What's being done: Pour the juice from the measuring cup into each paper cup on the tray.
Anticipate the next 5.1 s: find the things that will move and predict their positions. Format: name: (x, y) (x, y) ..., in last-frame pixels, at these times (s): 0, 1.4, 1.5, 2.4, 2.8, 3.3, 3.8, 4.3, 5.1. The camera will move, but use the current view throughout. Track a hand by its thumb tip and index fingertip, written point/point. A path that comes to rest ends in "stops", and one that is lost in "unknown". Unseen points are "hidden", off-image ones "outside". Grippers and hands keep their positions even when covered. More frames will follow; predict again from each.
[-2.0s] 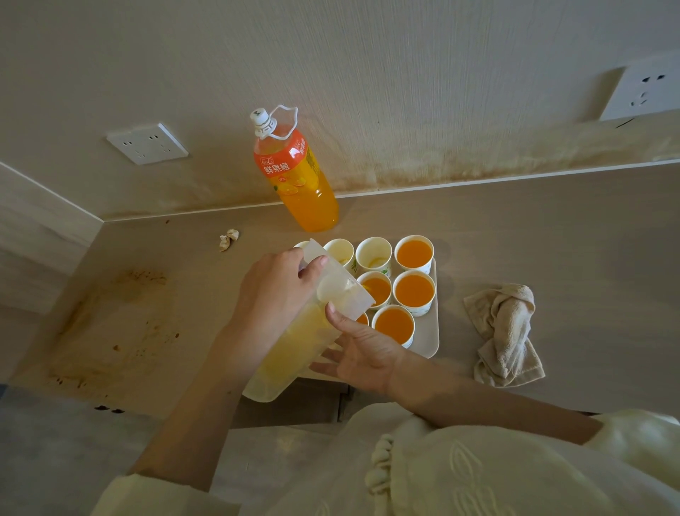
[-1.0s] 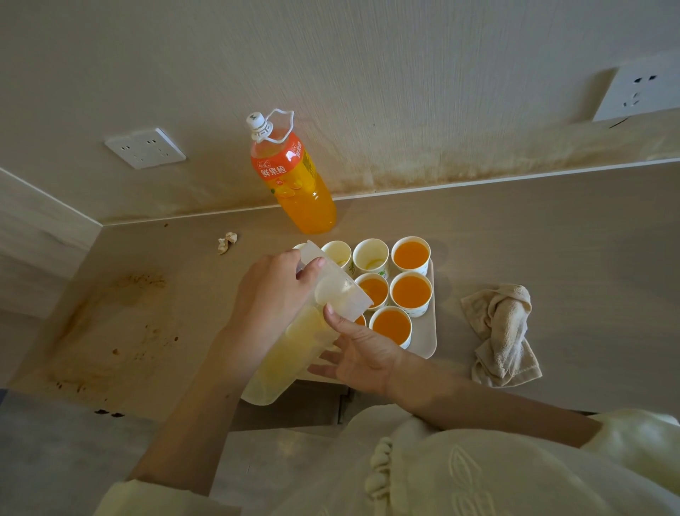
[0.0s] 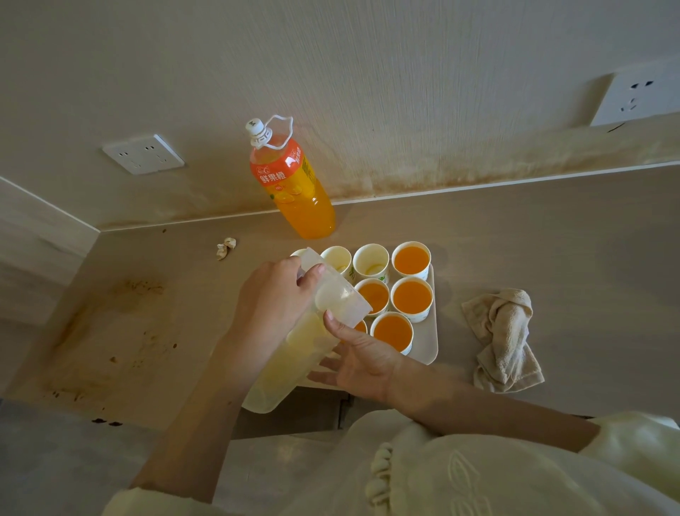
translucent plastic measuring cup: (303, 331) (303, 321) (306, 310) (320, 274) (322, 271) (318, 259) (321, 248) (313, 263) (289, 254)
left hand: (318, 261)/(294, 288) (293, 257)/(272, 288) (297, 245)/(276, 275) (335, 209)/(313, 221) (341, 209)/(318, 221) (352, 209)/(327, 219) (372, 206)/(346, 215) (339, 214)/(313, 228) (270, 212)/(256, 242)
right hand: (316, 317)/(308, 319) (307, 314)/(324, 294) (311, 304)/(330, 287) (341, 266)/(334, 274) (338, 264)/(335, 275) (341, 263)/(338, 273) (343, 269)/(337, 269) (336, 280)/(329, 271) (326, 267)/(324, 241)

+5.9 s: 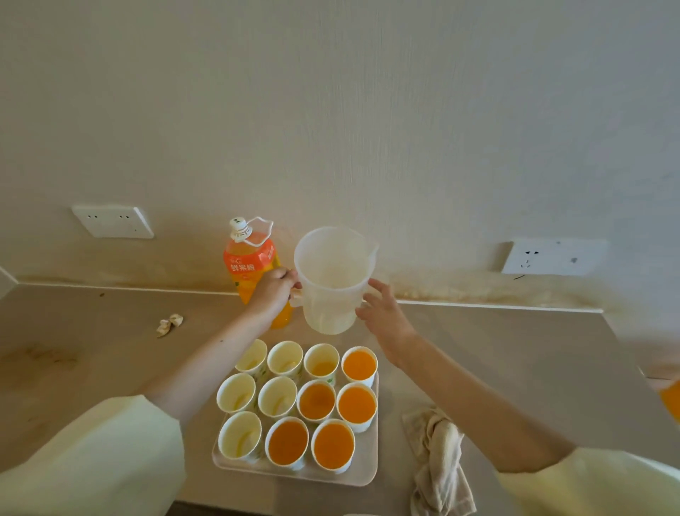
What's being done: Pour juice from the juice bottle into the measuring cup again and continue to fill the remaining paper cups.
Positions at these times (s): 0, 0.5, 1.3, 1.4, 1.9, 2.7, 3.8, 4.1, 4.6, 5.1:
translucent plastic measuring cup: (334, 280) (341, 297) stops
white bottle cap: (238, 223) (238, 223) (238, 223) (238, 223) hidden hidden (204, 259) (223, 339) (226, 350) (229, 361)
left hand: (294, 271)/(302, 282) (305, 291)/(310, 298) (302, 283)/(306, 292) (296, 281)/(298, 290) (234, 222)/(238, 218) (243, 222)/(234, 225) (216, 264)/(206, 265) (225, 349)/(225, 343) (233, 339)/(220, 319) (260, 296)/(256, 271)
right hand: (358, 312)/(366, 284) (357, 326)/(365, 305) (361, 328)/(377, 306) (371, 317)/(381, 294) (262, 266)/(277, 243) (242, 268)/(259, 244) (229, 262)/(251, 237) (239, 265)/(255, 240) (240, 264)/(255, 237) (243, 270)/(274, 222)

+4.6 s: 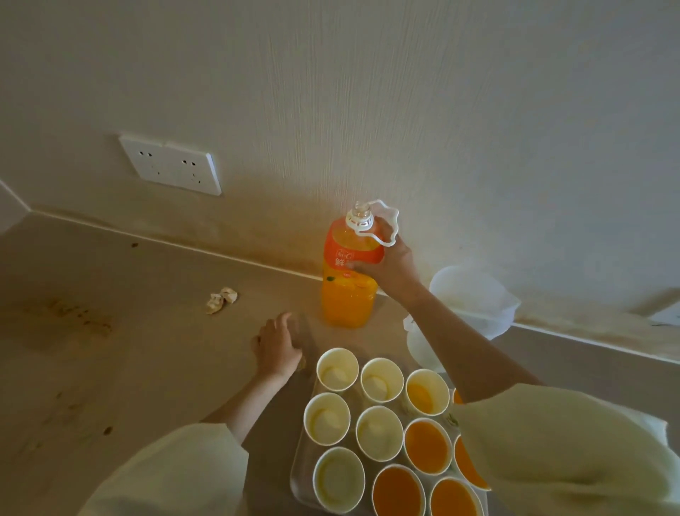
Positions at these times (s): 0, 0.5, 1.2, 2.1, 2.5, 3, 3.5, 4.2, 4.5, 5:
large orange juice bottle: (352, 270) (353, 273) (354, 271) (331, 287) (333, 288) (339, 287) (340, 287) stops
left hand: (307, 336)/(290, 307) (360, 300)/(342, 258) (358, 293)/(338, 255) (341, 318)/(362, 243) (343, 317)/(368, 243) (344, 313)/(373, 240) (346, 312)/(376, 238) stops
right hand: (347, 258)/(365, 224) (350, 266)/(396, 209) (385, 253)/(412, 244) (369, 305)/(398, 263) (373, 316)/(404, 271) (392, 295)/(424, 254) (393, 297)/(427, 255) stops

